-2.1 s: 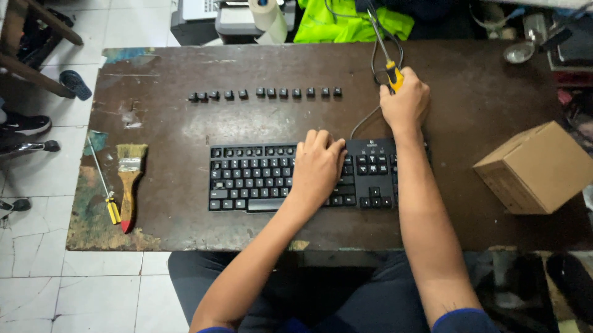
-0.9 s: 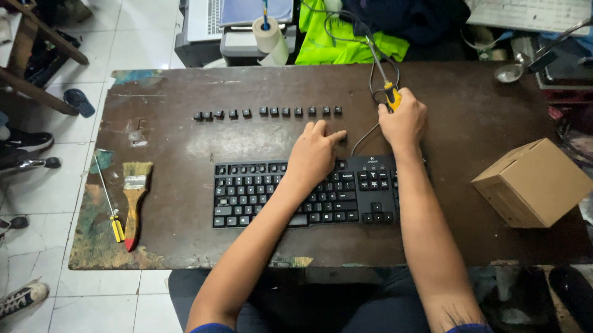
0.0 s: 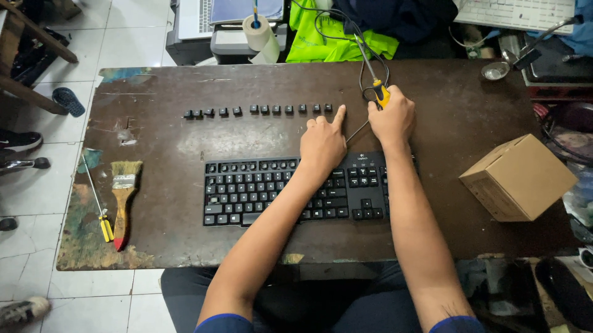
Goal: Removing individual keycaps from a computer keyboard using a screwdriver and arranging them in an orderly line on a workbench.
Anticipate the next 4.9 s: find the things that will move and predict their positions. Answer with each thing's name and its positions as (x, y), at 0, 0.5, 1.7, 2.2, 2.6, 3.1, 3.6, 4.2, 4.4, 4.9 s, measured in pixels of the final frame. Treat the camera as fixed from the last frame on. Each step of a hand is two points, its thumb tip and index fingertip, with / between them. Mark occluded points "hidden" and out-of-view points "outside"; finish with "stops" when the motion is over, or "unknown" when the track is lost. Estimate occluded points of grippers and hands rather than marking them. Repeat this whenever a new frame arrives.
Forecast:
yellow and black flathead screwdriver: (375, 80) (376, 79) (378, 77) (376, 78) (373, 79) (357, 91) (361, 83) (387, 98) (427, 62) hidden
black computer keyboard: (311, 190) (311, 190) (311, 190) (311, 190) (311, 190) (311, 190) (311, 190) (310, 183) (317, 160) (316, 217)
left hand: (340, 136)/(341, 107) (336, 132)/(338, 104) (194, 187)/(194, 170) (210, 189)/(214, 173) (211, 188)/(215, 174) (213, 189)/(217, 174) (266, 215)/(257, 165) (297, 233)/(348, 160) (295, 215)/(360, 140) unknown
right hand: (374, 104)/(383, 98) (373, 104)/(384, 98) (368, 100)/(385, 97) (366, 98)/(384, 96) (367, 99)/(381, 99) (352, 111)/(360, 103) (367, 111)/(370, 97) (389, 118)/(392, 116) (419, 91)/(419, 93) unknown

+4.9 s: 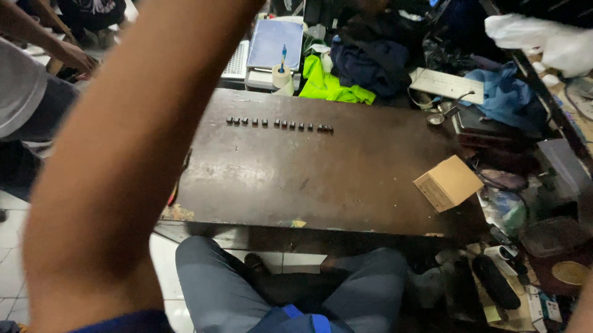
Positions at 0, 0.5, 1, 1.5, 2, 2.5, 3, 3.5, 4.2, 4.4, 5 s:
yellow and black flathead screwdriver: hidden hidden hidden hidden (337, 254) (350, 259) (334, 153) (345, 156) (332, 147) stops
black computer keyboard: (332, 167) (334, 201) (336, 251) (318, 208) (299, 191) (300, 189) (303, 186) (307, 190) stops
black keycap: hidden hidden hidden hidden hidden hidden hidden hidden (236, 179) (237, 167) (238, 136)

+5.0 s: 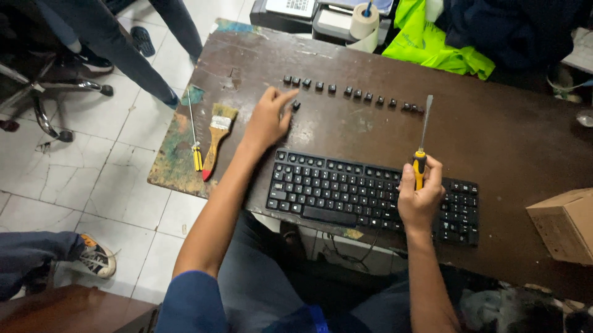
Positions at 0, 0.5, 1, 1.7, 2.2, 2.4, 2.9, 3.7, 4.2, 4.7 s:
black keycap: (296, 105) (295, 97) (296, 92) (296, 91) (296, 91) (296, 91) (296, 91) (295, 91) (300, 88) (301, 87)
left hand: (291, 107)/(299, 92) (297, 103)/(298, 95) (297, 98)/(298, 90) (298, 167)/(298, 156) (296, 177)/(296, 171) (296, 180)/(294, 175) (302, 121)/(302, 117) (296, 98)/(298, 88) (293, 90)/(297, 77) (299, 95)/(298, 87)

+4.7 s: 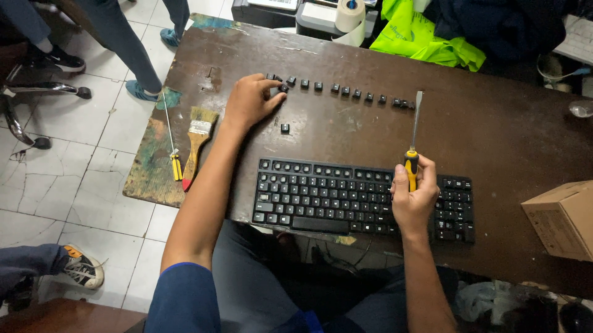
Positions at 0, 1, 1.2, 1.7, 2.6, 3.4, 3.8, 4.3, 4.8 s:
black keycap: (284, 129) (284, 129) (284, 129) (284, 129) (284, 129) (284, 129) (284, 129) (286, 125) (291, 114)
left hand: (282, 96)/(281, 88) (275, 100)/(279, 89) (275, 99)/(278, 87) (279, 80)/(280, 75) (271, 103)/(274, 92) (270, 97)/(271, 90) (272, 97)/(276, 88) (281, 131)/(284, 119) (286, 115)/(288, 111)

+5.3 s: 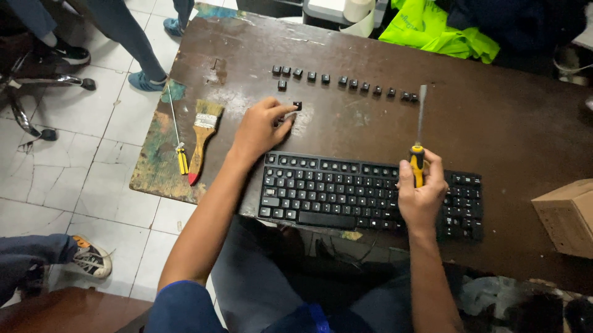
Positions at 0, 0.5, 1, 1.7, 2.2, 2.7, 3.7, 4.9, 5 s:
black keycap: (297, 105) (298, 100) (297, 92) (294, 86) stops
black keycap: hidden hidden hidden hidden hidden hidden (302, 128) (307, 87) (306, 87)
left hand: (291, 119)/(295, 110) (290, 119)/(300, 105) (291, 100)/(296, 97) (288, 94)/(295, 91) (289, 94)/(295, 86) (306, 186)/(302, 173) (302, 122)/(303, 111) (307, 96)/(308, 82) (307, 96)/(307, 83)

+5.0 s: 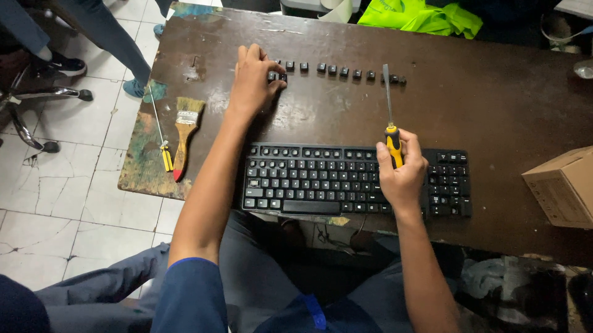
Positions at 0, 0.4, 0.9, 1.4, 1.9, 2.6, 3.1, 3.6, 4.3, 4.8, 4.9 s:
left hand: (285, 87)/(284, 73) (285, 87)/(284, 71) (285, 87)/(285, 69) (293, 167)/(293, 152) (292, 172)/(291, 169) (297, 120)/(297, 109) (291, 91)/(293, 79) (295, 86)/(298, 74) (293, 85)/(298, 68) (296, 152)/(296, 139) (300, 173)/(301, 160)

